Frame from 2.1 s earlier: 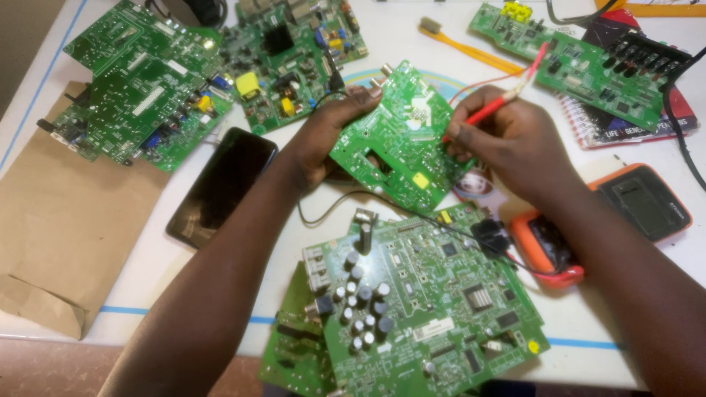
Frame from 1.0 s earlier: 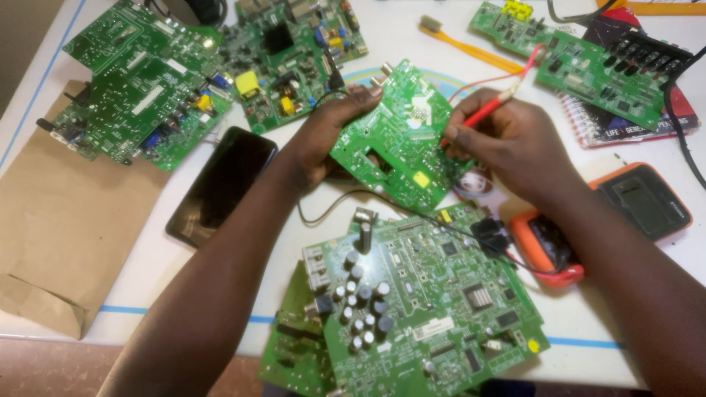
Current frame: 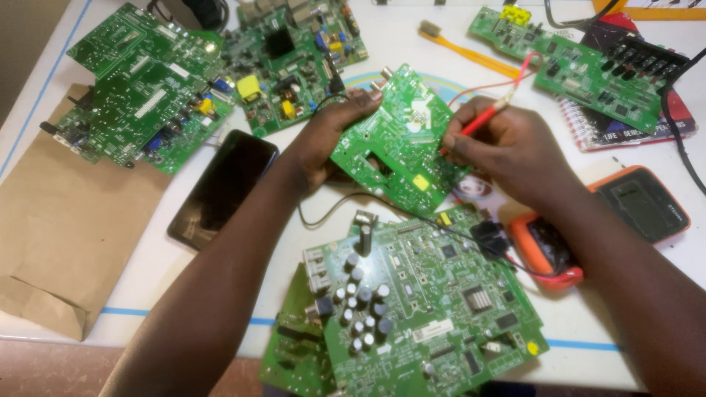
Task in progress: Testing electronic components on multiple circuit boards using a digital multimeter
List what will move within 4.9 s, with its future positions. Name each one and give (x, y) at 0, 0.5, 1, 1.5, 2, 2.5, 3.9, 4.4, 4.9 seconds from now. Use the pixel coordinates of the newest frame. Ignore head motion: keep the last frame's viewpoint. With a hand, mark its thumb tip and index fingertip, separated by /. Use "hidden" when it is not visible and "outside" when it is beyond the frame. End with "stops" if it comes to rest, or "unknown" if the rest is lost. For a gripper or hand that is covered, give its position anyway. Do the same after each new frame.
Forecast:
small green circuit board with yellow sticker: (399, 141) (402, 144) (388, 127) (392, 131) (396, 129) (398, 124) (407, 122) stops
red multimeter probe: (477, 124) (496, 120) (595, 89) (451, 118) (473, 184) stops
yellow toothbrush: (472, 54) (472, 54) (472, 54) (461, 50) (492, 38) (482, 108) (475, 102) (475, 107) (453, 148)
left hand: (379, 96)/(384, 95) (371, 98)/(375, 98) (355, 89)/(357, 93) (362, 97)/(363, 91) (366, 101)/(372, 91) (359, 101)/(351, 92) (365, 97)/(359, 109) (367, 98)/(354, 111) (365, 98)/(348, 114)
right hand: (450, 139)/(451, 145) (459, 133)/(464, 145) (535, 81)/(546, 133) (472, 33)/(461, 34) (480, 55)/(480, 46) (482, 129)/(479, 103) (484, 102)/(466, 92) (487, 112)/(472, 101) (455, 154)/(438, 149)

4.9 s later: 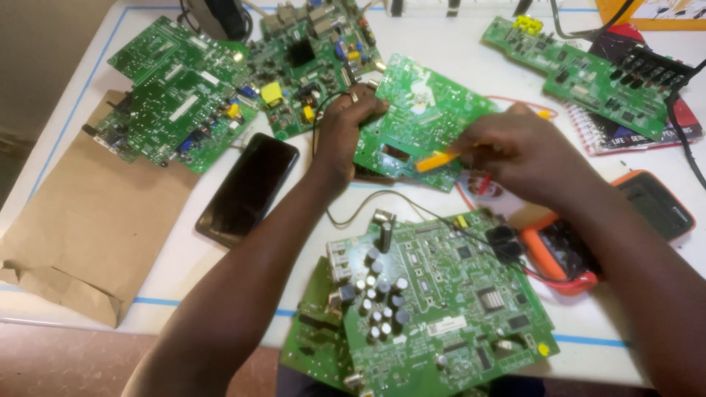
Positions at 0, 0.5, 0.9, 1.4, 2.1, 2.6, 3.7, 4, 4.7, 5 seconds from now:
small green circuit board with yellow sticker: (425, 122) (421, 123) (421, 123) (423, 122) (424, 122) (424, 123) (426, 126) (414, 133) (398, 152) (410, 159)
red multimeter probe: (485, 183) (485, 183) (485, 183) (485, 183) (485, 183) (485, 183) (485, 183) (485, 183) (506, 138) (505, 155)
yellow toothbrush: (466, 149) (479, 123) (477, 127) (454, 152) (470, 149) (496, 123) (498, 124) (543, 91) (587, 170) (587, 170)
left hand: (383, 101)/(367, 116) (383, 101)/(369, 116) (383, 102)/(370, 117) (383, 102)/(366, 117) (384, 102)/(369, 116) (383, 102)/(371, 115) (387, 104)/(368, 119) (377, 103)/(383, 101) (376, 102)/(374, 107) (385, 95)/(371, 126)
right hand: (468, 154)/(451, 149) (498, 125)/(484, 116) (492, 124)/(481, 122) (457, 157)/(445, 157) (460, 166)/(456, 155) (498, 123)/(485, 123) (487, 123)/(472, 120) (536, 95)/(522, 77) (482, 141)/(480, 141) (487, 134)/(465, 150)

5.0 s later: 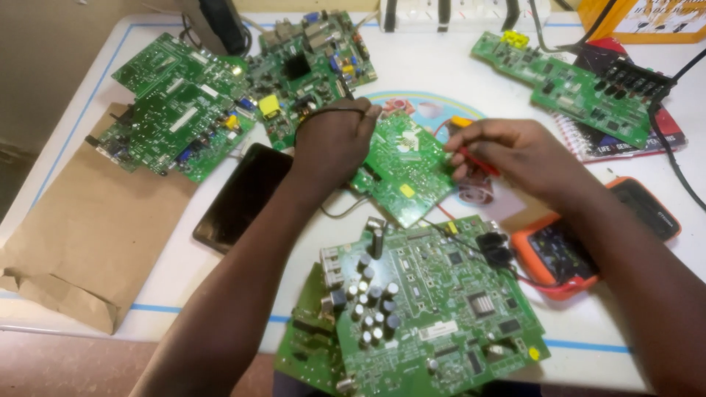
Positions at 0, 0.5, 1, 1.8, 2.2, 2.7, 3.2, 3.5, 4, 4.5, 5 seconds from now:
red multimeter probe: (478, 161) (469, 135) (464, 170) (461, 177) (461, 175) (462, 171) (460, 162) stops
black multimeter probe: hidden (388, 137) (394, 151) (394, 154) (394, 152) (387, 138) stops
left hand: (376, 107)/(364, 136) (409, 139)/(412, 128) (408, 163)/(410, 154) (406, 164)/(410, 153) (404, 161)/(408, 151) (397, 143)/(403, 135) (400, 146)/(404, 138) stops
right hand: (475, 143)/(454, 158) (460, 150)/(453, 163) (444, 195)/(446, 181) (438, 194)/(441, 176) (437, 189)/(442, 171) (438, 188)/(443, 170) (436, 180)/(438, 164) (434, 183)/(435, 166) (436, 181)/(438, 164) stops

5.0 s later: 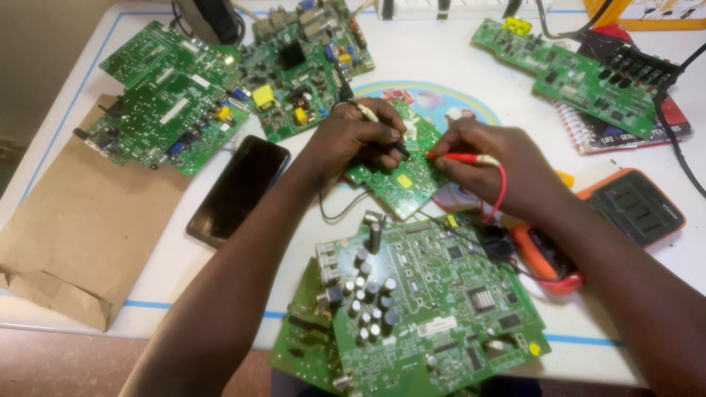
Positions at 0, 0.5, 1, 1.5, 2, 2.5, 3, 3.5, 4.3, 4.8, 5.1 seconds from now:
red multimeter probe: (462, 158) (463, 158) (461, 161) (461, 161) (461, 158) (461, 158) (461, 157) (462, 160) (459, 164) (492, 140) (485, 128)
black multimeter probe: (386, 132) (387, 132) (379, 128) (382, 130) (383, 131) (384, 132) (385, 132) (387, 133) (390, 134) (337, 109) (341, 105)
left hand: (399, 137)/(402, 128) (398, 139)/(403, 130) (389, 132)/(395, 124) (392, 135)/(398, 126) (394, 135)/(400, 127) (398, 136)/(402, 127) (399, 137)/(402, 126) (401, 137)/(404, 127) (403, 137)/(408, 131) (352, 103)/(350, 106) (350, 93)/(341, 107)
right hand: (439, 173)/(441, 156) (436, 167)/(438, 153) (436, 171)/(436, 156) (434, 171)/(435, 156) (436, 171)/(438, 156) (436, 171)/(437, 155) (436, 171)/(438, 154) (437, 168)/(437, 155) (436, 174)/(437, 160) (455, 135)/(444, 128) (460, 140)/(452, 118)

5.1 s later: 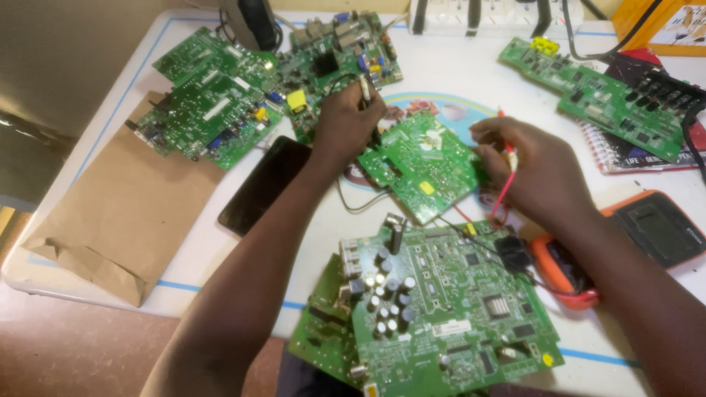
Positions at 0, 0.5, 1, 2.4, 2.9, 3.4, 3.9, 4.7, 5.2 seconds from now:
small green circuit board with yellow sticker: (422, 167) (419, 165) (417, 169) (461, 118) (430, 151) (426, 155) (435, 161) stops
red multimeter probe: (507, 141) (494, 143) (490, 150) (567, 103) (476, 176) (517, 137) (503, 142) (501, 149) (466, 160)
black multimeter probe: (370, 111) (359, 109) (355, 114) (372, 110) (363, 117) (376, 119) (386, 128) (388, 130) (395, 134)
left hand: (379, 101)/(370, 113) (374, 106)/(354, 134) (367, 110)/(372, 112) (357, 91)/(385, 104) (361, 102)/(379, 119) (398, 115)/(401, 118) (408, 129)/(410, 132) (410, 132)/(410, 141) (413, 136)/(408, 154)
right hand: (482, 151)/(476, 130) (473, 159)/(466, 138) (469, 168)/(462, 141) (523, 117)/(543, 104) (480, 188)/(457, 184) (495, 130)/(482, 131) (481, 144)/(478, 137) (481, 155)/(478, 149) (457, 170)/(452, 161)

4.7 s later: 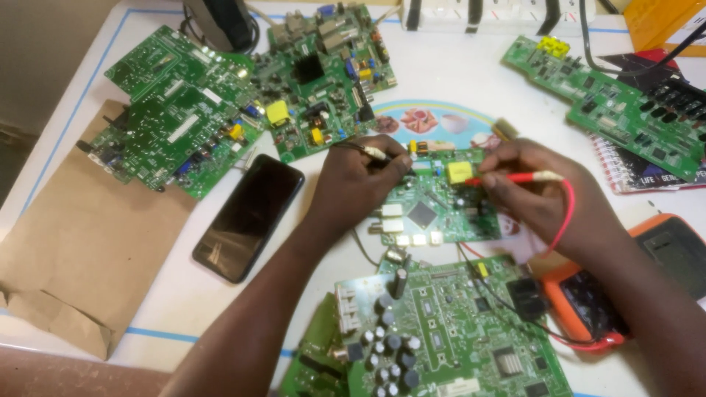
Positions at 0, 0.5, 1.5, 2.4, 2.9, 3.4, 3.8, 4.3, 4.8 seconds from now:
red multimeter probe: (512, 179) (472, 190) (470, 191) (474, 191) (473, 191) (473, 192) (473, 194) (473, 191) (498, 202)
black multimeter probe: (384, 158) (393, 162) (399, 167) (403, 168) (405, 170) (408, 172) stops
left hand: (410, 160)/(409, 170) (413, 164)/(407, 184) (418, 169)/(397, 193) (422, 167)/(413, 187) (424, 170)/(418, 186) (426, 172)/(418, 188) (428, 173)/(416, 193) (430, 172)/(419, 192) (430, 175)/(422, 193)
right hand: (490, 185)/(485, 176) (464, 203)/(456, 190) (466, 202)/(456, 189) (467, 200)/(461, 188) (465, 200)/(459, 188) (464, 201)/(457, 188) (467, 204)/(456, 190) (464, 202)/(453, 189) (487, 202)/(479, 207)

